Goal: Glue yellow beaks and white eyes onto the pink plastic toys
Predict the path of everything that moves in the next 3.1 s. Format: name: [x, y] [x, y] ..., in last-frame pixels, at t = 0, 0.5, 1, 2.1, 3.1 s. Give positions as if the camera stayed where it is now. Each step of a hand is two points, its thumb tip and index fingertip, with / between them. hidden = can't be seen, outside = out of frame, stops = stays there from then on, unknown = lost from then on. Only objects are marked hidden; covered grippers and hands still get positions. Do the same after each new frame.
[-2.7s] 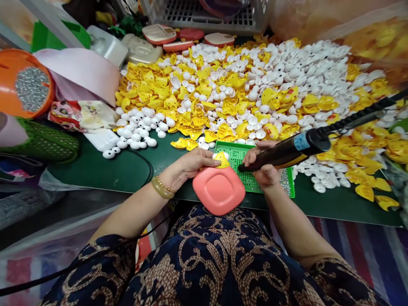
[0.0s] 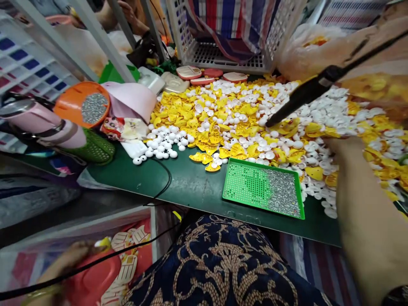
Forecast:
black electric screwdriver: [303, 95] [315, 121] [335, 166] hidden hidden

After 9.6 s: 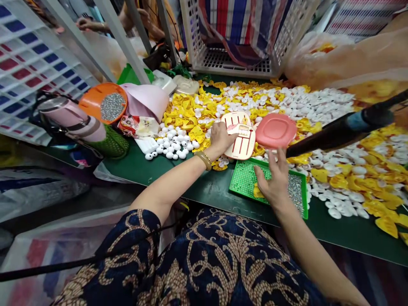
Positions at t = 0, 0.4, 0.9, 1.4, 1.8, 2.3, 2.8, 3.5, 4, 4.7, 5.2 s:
pink toy body with yellow ring: [276, 131] [276, 131] [276, 131] [274, 123] [276, 117] [226, 182] [224, 175] [222, 173] [234, 178] [231, 189] [232, 193]
cream-faced pink toy body: [242, 143] [240, 154] [230, 167] [217, 156] [210, 146] [210, 151] stops
yellow beak half: hidden hidden hidden hidden hidden hidden hidden hidden hidden [263, 176] [268, 169]
left hand: [236, 135]/[227, 127] [240, 145]/[241, 140] [230, 169]/[231, 149] [216, 170]/[221, 152] [212, 159]/[212, 143] [230, 171]/[234, 166] [221, 165]/[221, 161] [219, 163]/[221, 160] [232, 170]/[234, 166] [232, 184]/[236, 174] [231, 189]/[236, 180]
right hand: [257, 168]/[270, 150] [262, 190]/[279, 180] [259, 182]/[263, 173] [249, 133]/[268, 117] [264, 126]/[286, 106] [219, 209]/[230, 170] [312, 158]/[311, 154] [321, 141]/[321, 136] [292, 137]/[292, 133] [277, 173]/[274, 172] [262, 173]/[262, 166]

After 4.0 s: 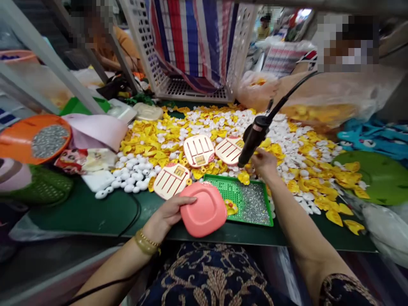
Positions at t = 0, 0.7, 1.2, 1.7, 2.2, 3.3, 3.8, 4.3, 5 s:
pink toy body with yellow ring: [203, 209] [200, 223] [202, 227] [201, 228] [202, 231] [207, 242] [212, 249] stops
yellow beak half with red tongue: [231, 207] [231, 207] [231, 207] [231, 207] [233, 211] [232, 215] [228, 217] stops
yellow beak half: hidden [234, 197] [237, 189] [265, 188] hidden hidden hidden hidden hidden
left hand: [198, 201]/[202, 194] [198, 217]/[204, 204] [198, 224]/[205, 210] [199, 222]/[207, 207] [199, 225]/[209, 211] [197, 237]/[210, 221] [204, 243]/[215, 231] [207, 239]/[216, 224] [209, 239]/[216, 224]
right hand: [251, 155]/[251, 152] [245, 193]/[243, 191] [232, 195]/[232, 186] [269, 184]/[270, 174] [240, 215]/[224, 211] [234, 218]/[233, 217] [229, 223]/[227, 201] [232, 225]/[223, 203] [232, 222]/[222, 217]

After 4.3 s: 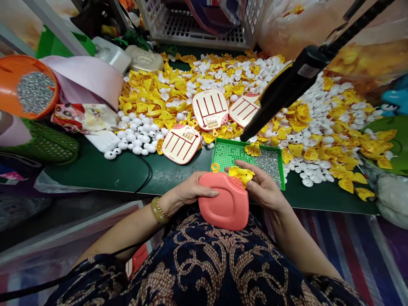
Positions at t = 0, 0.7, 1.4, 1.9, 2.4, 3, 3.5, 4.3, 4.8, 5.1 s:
pink toy body with yellow ring: [223, 201] [223, 203] [215, 203] [212, 200] [219, 191] [213, 198] [208, 199] [208, 207] stops
yellow beak half with red tongue: [241, 175] [237, 178] [231, 176] [227, 170] [232, 159] [219, 166] [212, 169] hidden hidden hidden
yellow beak half: hidden hidden hidden hidden [264, 155] [234, 161] [232, 164] [219, 175] [222, 176] [222, 176]
left hand: [219, 195]/[226, 183] [221, 194]/[226, 183] [216, 186]/[231, 177] [212, 180]/[225, 174] [220, 171]/[222, 168] [215, 178]/[220, 173] [209, 181]/[213, 175] [216, 191]/[221, 182] [216, 193]/[224, 178] [217, 194]/[225, 179]
right hand: [246, 183]/[236, 162] [244, 180]/[233, 177] [230, 183]/[224, 181] [291, 132]/[294, 141] [279, 151]/[275, 154] [241, 159]/[236, 158] [231, 166]/[231, 159] [224, 181]/[217, 169] [226, 183]/[225, 170] [227, 184]/[225, 171]

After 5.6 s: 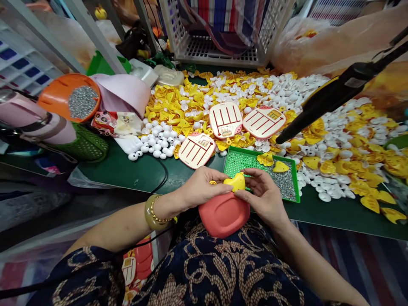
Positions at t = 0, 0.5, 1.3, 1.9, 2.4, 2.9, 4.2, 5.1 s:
pink toy body with yellow ring: [224, 212] [225, 213] [193, 214] [175, 209] [201, 198] [208, 197] [209, 190] [207, 199]
yellow beak half: [235, 182] [233, 183] [191, 181] [179, 181] [225, 201] [237, 208] [231, 188] [239, 202]
white plastic eye pair: hidden hidden hidden [184, 147] [230, 186] [240, 199] [237, 157] [245, 193]
left hand: [236, 189]/[239, 187] [234, 190]/[237, 193] [191, 188]/[195, 187] [177, 186]/[185, 183] [214, 206]/[222, 187] [225, 208]/[239, 188] [226, 194]/[230, 184] [228, 207]/[236, 187]
right hand: [236, 190]/[240, 173] [235, 190]/[237, 186] [193, 171]/[192, 175] [183, 146]/[178, 145] [237, 188]/[227, 179] [246, 198]/[234, 196] [239, 154]/[240, 156] [250, 200]/[249, 189]

